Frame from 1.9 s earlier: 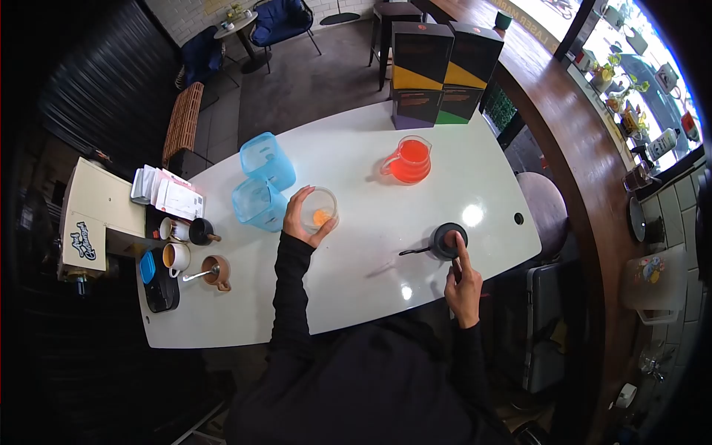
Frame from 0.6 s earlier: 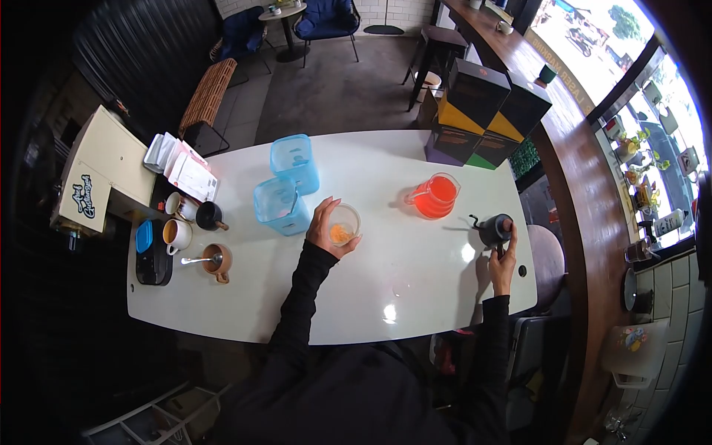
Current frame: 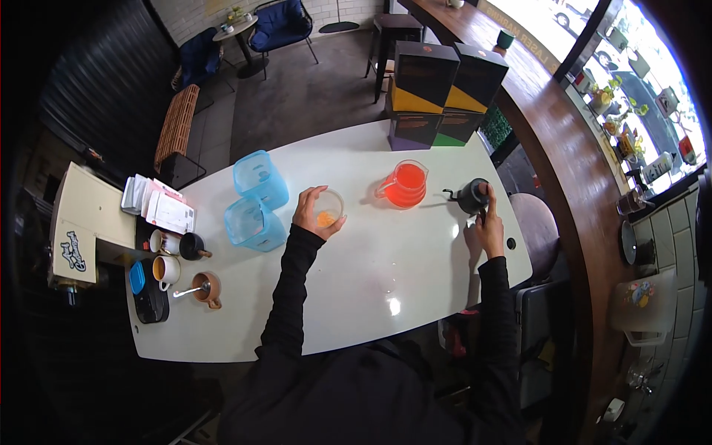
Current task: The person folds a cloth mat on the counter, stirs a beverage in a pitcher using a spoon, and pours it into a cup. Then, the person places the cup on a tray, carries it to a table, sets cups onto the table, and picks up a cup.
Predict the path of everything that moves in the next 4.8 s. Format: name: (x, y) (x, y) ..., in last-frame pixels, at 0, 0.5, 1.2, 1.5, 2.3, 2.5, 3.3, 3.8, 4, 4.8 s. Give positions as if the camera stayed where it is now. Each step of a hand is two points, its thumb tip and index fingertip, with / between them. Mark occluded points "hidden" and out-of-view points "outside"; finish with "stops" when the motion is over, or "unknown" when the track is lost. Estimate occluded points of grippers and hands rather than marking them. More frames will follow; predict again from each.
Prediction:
clear plastic cup with orange residue: (326, 209) (343, 177) (349, 174) stops
dark gray and yellow cloth mat: hidden hidden hidden (550, 355) (551, 358) (556, 363) (537, 386) (514, 381) (512, 383) (464, 354)
left hand: (343, 216)/(324, 185) (359, 183)/(343, 155) (342, 158)/(328, 139) (415, 210)/(415, 195) (500, 378)/(502, 375) (501, 379)/(504, 374) (504, 386)/(499, 369) (485, 363)/(485, 343) (466, 355)/(475, 340) (384, 337)/(387, 330)
right hand: (480, 216)/(494, 183) (478, 213)/(493, 179) (524, 321)/(535, 316) (517, 360)/(524, 361) (534, 354)/(535, 356) (542, 358)/(541, 358) (549, 391)/(550, 392) (528, 391)/(537, 392) (538, 384)/(547, 387) (513, 323)/(523, 311)

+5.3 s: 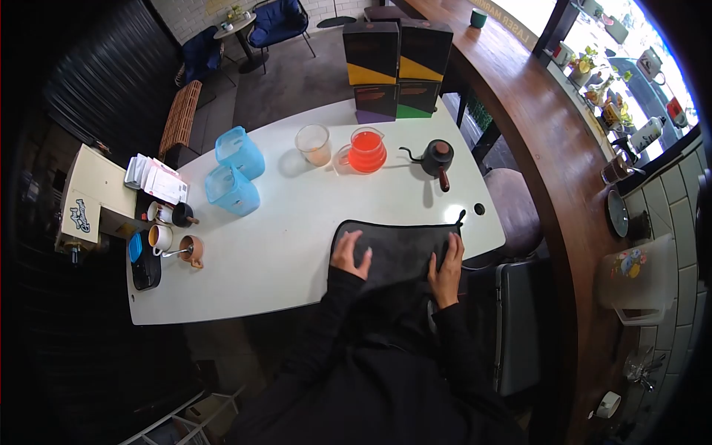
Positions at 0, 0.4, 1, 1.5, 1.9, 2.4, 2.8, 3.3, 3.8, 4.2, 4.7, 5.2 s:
dark gray and yellow cloth mat: (396, 256) (398, 250) (379, 235) (338, 235) (302, 250) (289, 263) (319, 248) (403, 233) (458, 244) (472, 230) (468, 215) (416, 229)
left hand: (369, 248)/(358, 228) (381, 257)/(366, 230) (363, 238)/(347, 212) (324, 237)/(304, 215) (287, 254)/(265, 238) (277, 269)/(253, 255) (306, 252)/(281, 235) (386, 236)/(363, 208) unknown
right hand: (435, 251)/(452, 231) (427, 238)/(451, 222) unknown

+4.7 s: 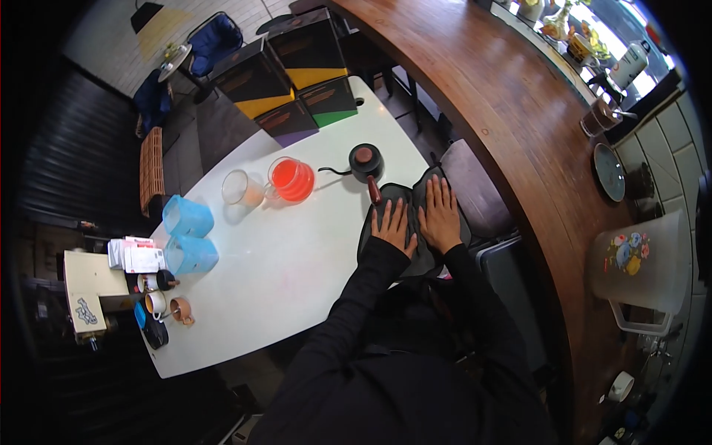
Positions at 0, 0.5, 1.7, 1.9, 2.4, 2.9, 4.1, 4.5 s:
dark gray and yellow cloth mat: (414, 222) (363, 250) (226, 325) (224, 327) (239, 318) (298, 280) (413, 227) (393, 242)
left hand: (414, 235)/(404, 203) (361, 258)/(345, 230) (231, 330)/(208, 318) (231, 333)/(207, 321) (244, 319)/(215, 309) (298, 280)/(268, 259) (415, 229)/(390, 196) (394, 253)/(373, 217)
right hand: (421, 205)/(431, 178) (371, 230)/(384, 202) unknown

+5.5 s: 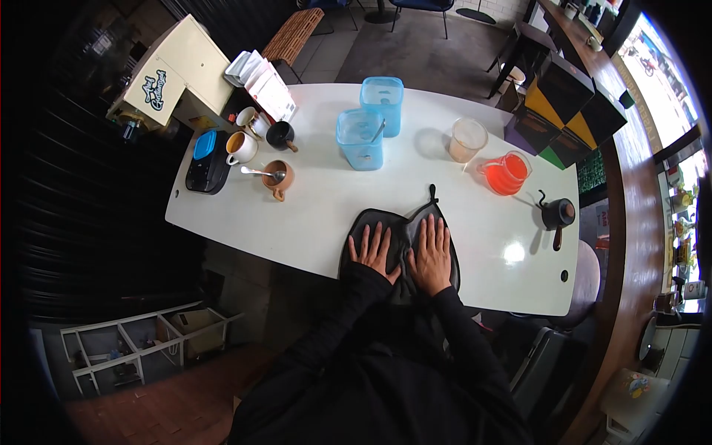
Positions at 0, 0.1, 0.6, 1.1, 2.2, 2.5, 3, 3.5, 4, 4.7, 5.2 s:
dark gray and yellow cloth mat: (402, 251) (400, 243) (406, 209) (415, 186) (423, 159) (423, 172) (427, 232) (479, 233) (520, 251) (545, 277) (505, 270)
left hand: (398, 264)/(386, 225) (396, 256)/(384, 217) (403, 214)/(395, 187) (411, 187)/(405, 166) (420, 154)/(414, 136) (416, 165)/(411, 146) (421, 229)/(415, 208) (473, 233)/(469, 197) unknown
right hand: (412, 247)/(428, 219) (411, 240)/(425, 211) (414, 200)/(420, 174) (422, 176)/(428, 152) (428, 157)/(434, 137) (427, 166)/(433, 146) (433, 230)/(438, 207) (486, 235)/(496, 210) (526, 258)/(541, 238) (554, 276)/(574, 266) (515, 268)/(539, 258)

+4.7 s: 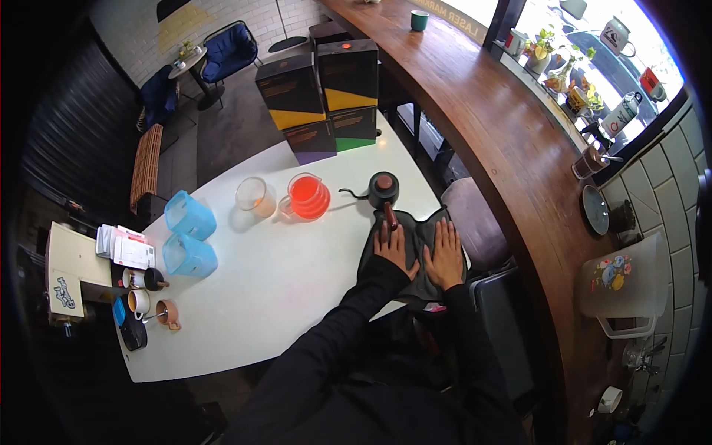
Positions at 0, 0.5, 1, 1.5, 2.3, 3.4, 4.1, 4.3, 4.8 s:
dark gray and yellow cloth mat: (415, 254) (362, 279) (252, 301) (208, 333) (196, 312) (195, 297) (199, 302) (209, 325) (207, 348)
left hand: (416, 259)/(396, 223) (362, 289)/(351, 254) (255, 309)/(231, 283) (214, 340)/(192, 321) (198, 319)/(182, 301) (190, 301)/(180, 288) (196, 305)/(183, 291) (206, 330)/(194, 315) (211, 355)/(194, 339)
right hand: (425, 244)/(440, 220) (372, 270)/(389, 245) (257, 290)/(256, 262) (207, 325)/(196, 305) (195, 306)/(183, 288) (196, 291)/(186, 270) (198, 295)/(187, 277) (208, 319)/(196, 301) (206, 348)/(190, 328)

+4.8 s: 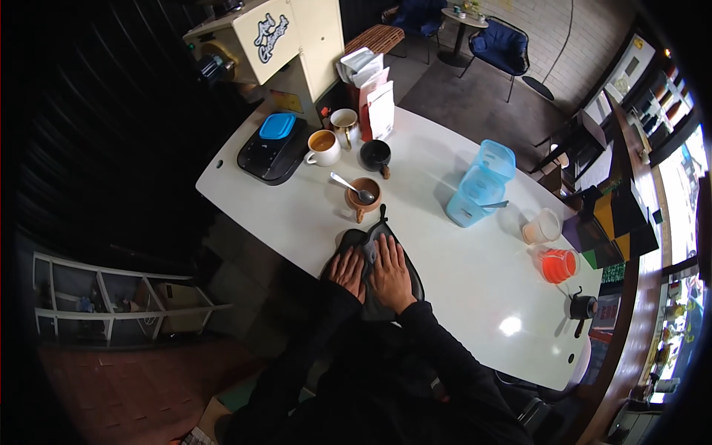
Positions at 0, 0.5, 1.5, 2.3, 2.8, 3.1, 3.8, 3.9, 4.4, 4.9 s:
dark gray and yellow cloth mat: (369, 273) (358, 253) (351, 227) (328, 254) (316, 221) (356, 239) (483, 326) (501, 341) (546, 378) (507, 437)
brown mug with a spoon: (363, 195) (364, 193) (358, 171) stops
left hand: (360, 279)/(360, 250) (353, 256)/(352, 223) (347, 231)/(344, 199) (320, 262)/(313, 237) (306, 223)/(302, 200) (347, 245)/(343, 218) (472, 331)/(485, 305) (489, 347)/(501, 323) (532, 380)/(548, 371) (522, 421)/(516, 411)
right hand: (370, 272)/(377, 241) (362, 249)/(370, 222) (354, 222)/(360, 197) (326, 251)/(323, 223) (313, 214)/(316, 189) (358, 235)/(363, 207) (489, 325)/(508, 304) (506, 340)/(525, 321) (553, 386)/(566, 377) outside

